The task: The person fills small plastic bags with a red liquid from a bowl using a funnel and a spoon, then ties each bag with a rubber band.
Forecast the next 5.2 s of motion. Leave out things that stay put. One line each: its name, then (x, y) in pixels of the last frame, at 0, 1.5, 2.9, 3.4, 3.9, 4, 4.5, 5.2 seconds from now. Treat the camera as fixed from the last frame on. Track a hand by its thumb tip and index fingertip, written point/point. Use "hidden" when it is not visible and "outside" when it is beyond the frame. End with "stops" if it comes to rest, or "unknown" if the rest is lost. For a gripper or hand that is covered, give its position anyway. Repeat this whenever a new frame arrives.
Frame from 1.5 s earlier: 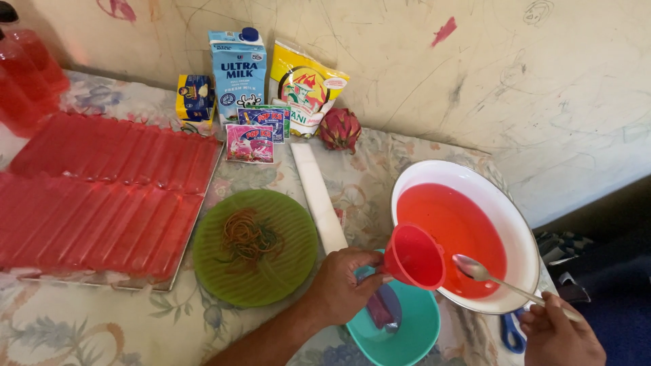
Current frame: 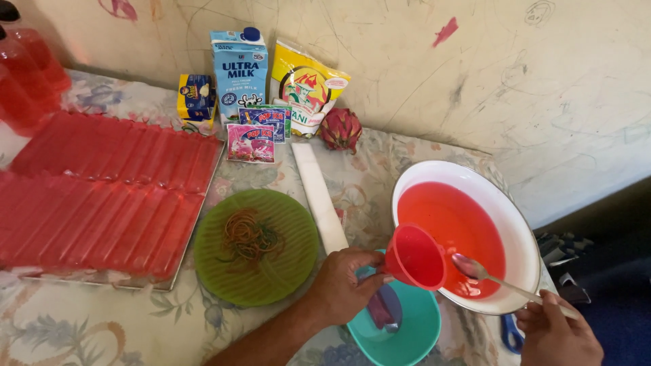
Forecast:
long metal spoon: (506, 285) (505, 288) (505, 288) (510, 284) (514, 278) (526, 278) (506, 289) (520, 276)
right hand: (547, 291)/(544, 292) (548, 291)/(543, 294) (549, 292)/(546, 293) (553, 295)/(546, 296) (570, 301)/(563, 293) (576, 301)/(570, 292) (545, 290)/(540, 292) (565, 291)/(556, 288)

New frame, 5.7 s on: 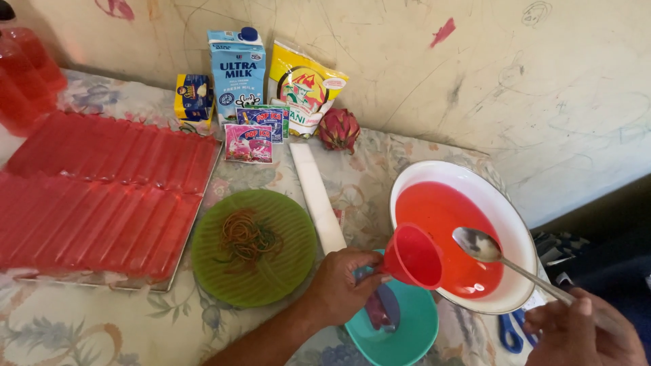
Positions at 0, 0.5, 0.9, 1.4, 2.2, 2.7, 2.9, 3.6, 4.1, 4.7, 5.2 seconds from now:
red plastic funnel: (412, 256) (418, 255) (413, 243) (424, 252) (427, 258) (425, 257) (426, 256) (427, 256) (427, 258) (444, 272) (441, 266)
long metal spoon: (527, 274) (510, 286) (507, 289) (508, 289) (533, 268) (524, 272) (514, 283) (518, 272) (527, 273) (517, 288) (518, 288)
small clear plastic bag: (378, 306) (379, 307) (376, 305) (383, 310) (382, 313) (382, 314) (381, 314) (382, 314) (382, 314) (391, 323) (391, 318)
left hand: (390, 275)/(392, 271) (397, 275)/(401, 270) (394, 269)/(399, 256) (403, 275)/(409, 264) (405, 279)/(409, 273) (403, 279)/(409, 273) (404, 280)/(409, 273) (404, 280)/(408, 275) (405, 279)/(406, 280) (416, 293)/(422, 287) (415, 291)/(423, 277)
right hand: (576, 292)/(568, 286) (553, 290)/(549, 291) (544, 290)/(539, 291) (544, 294)/(542, 295) (594, 287)/(581, 284) (575, 281)/(568, 278) (554, 286)/(547, 286) (569, 288)/(560, 286) (588, 296)/(580, 286) (547, 287)/(543, 287) (550, 293)/(548, 295)

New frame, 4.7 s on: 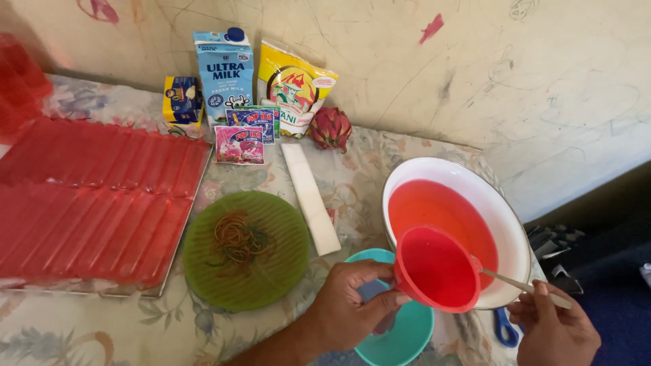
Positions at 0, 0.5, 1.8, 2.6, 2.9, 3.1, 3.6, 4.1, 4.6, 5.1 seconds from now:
red plastic funnel: (436, 268) (433, 263) stops
long metal spoon: (512, 282) (514, 282) (534, 263) (516, 277) (545, 255) (540, 258) (548, 260) (510, 282) (519, 273) (535, 255)
left hand: (409, 291)/(415, 285) (407, 288)/(415, 274) stops
right hand: (541, 280)/(538, 280) (545, 286)/(543, 288) (593, 276)/(584, 271) (553, 283)/(546, 283) (600, 271)/(588, 267) (618, 277)/(601, 271) (619, 279)/(603, 266) (540, 283)/(538, 285) (557, 280)/(549, 279) (612, 273)/(598, 268)

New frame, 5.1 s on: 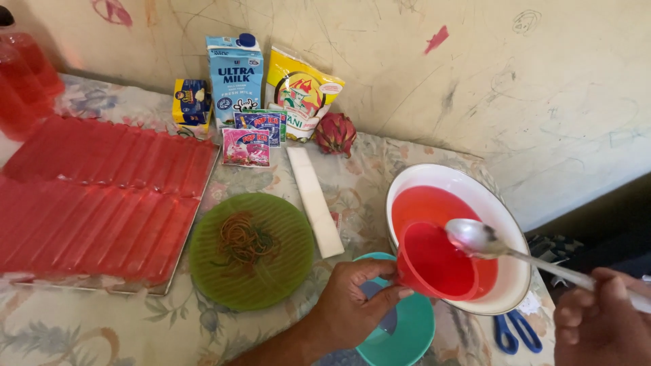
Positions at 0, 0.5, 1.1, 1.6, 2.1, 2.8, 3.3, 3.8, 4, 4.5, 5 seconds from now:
long metal spoon: (536, 262) (539, 271) (512, 289) (521, 274) (535, 262) (520, 284) (514, 289) (529, 268) (548, 257) (540, 267) (520, 281)
right hand: (612, 281)/(597, 276) (611, 294)/(592, 280) (543, 291)/(540, 292) (569, 286)/(561, 285) (613, 279)/(597, 275) (552, 283)/(550, 281) (546, 293)/(543, 294) (578, 281)/(567, 279) (605, 275)/(596, 269) (641, 315)/(624, 295) (551, 280)/(546, 279)

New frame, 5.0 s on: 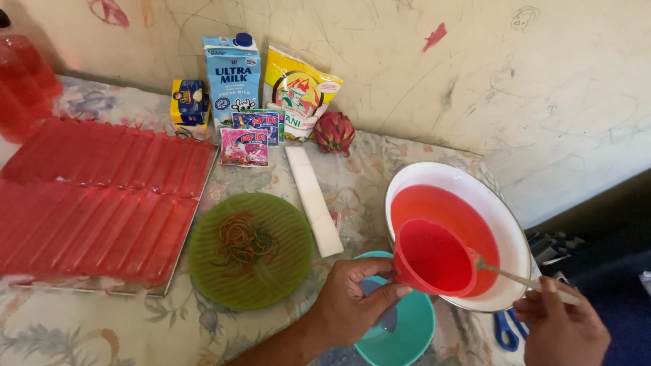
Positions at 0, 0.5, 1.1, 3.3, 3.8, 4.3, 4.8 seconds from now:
red plastic funnel: (434, 257) (434, 259) (434, 260) (438, 261) (482, 277) (435, 296) (403, 309)
long metal spoon: (519, 279) (511, 286) (539, 261) (417, 325) (417, 325) hidden hidden
small clear plastic bag: hidden hidden hidden (388, 315) (395, 299) (395, 302) (398, 290)
left hand: (410, 284)/(415, 271) (411, 286)/(416, 273) (411, 285)/(417, 275) (410, 286)/(415, 275) (409, 287)/(413, 286) (407, 283)/(413, 281) (400, 277)/(408, 278)
right hand: (551, 277)/(546, 276) (540, 287)/(539, 289) (587, 272)/(579, 269) (504, 318)/(511, 309) (508, 329)/(509, 309) unknown

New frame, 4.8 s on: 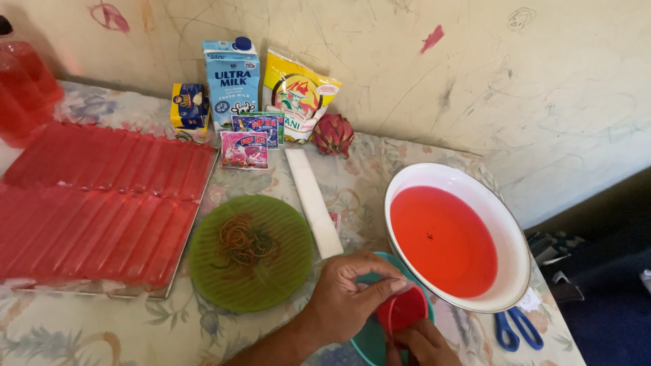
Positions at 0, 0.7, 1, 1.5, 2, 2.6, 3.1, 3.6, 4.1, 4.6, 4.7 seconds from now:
red plastic funnel: (403, 310) (390, 325) stops
small clear plastic bag: (398, 291) (400, 299) (395, 292) (395, 299) (388, 302) (372, 314) (368, 301) (389, 305) (402, 309) (408, 320) (415, 323)
left hand: (400, 278)/(407, 279) (407, 287)/(409, 290) (397, 278)/(404, 271) (401, 281)/(403, 283) (396, 283)/(409, 279) (390, 310)/(404, 303) (392, 321)/(394, 312) (405, 296)/(404, 293) (431, 274)/(428, 276) (440, 287)/(434, 286) (445, 292)/(437, 287)
right hand: (387, 346)/(390, 339) (406, 301)/(414, 286) (414, 288)/(416, 270) (405, 299)/(401, 271) (407, 292)/(406, 284) (397, 305)/(394, 308) (395, 305)/(387, 310) (404, 309)/(404, 284) (375, 317)/(403, 288) (413, 322)/(397, 298) (420, 323)/(390, 321)

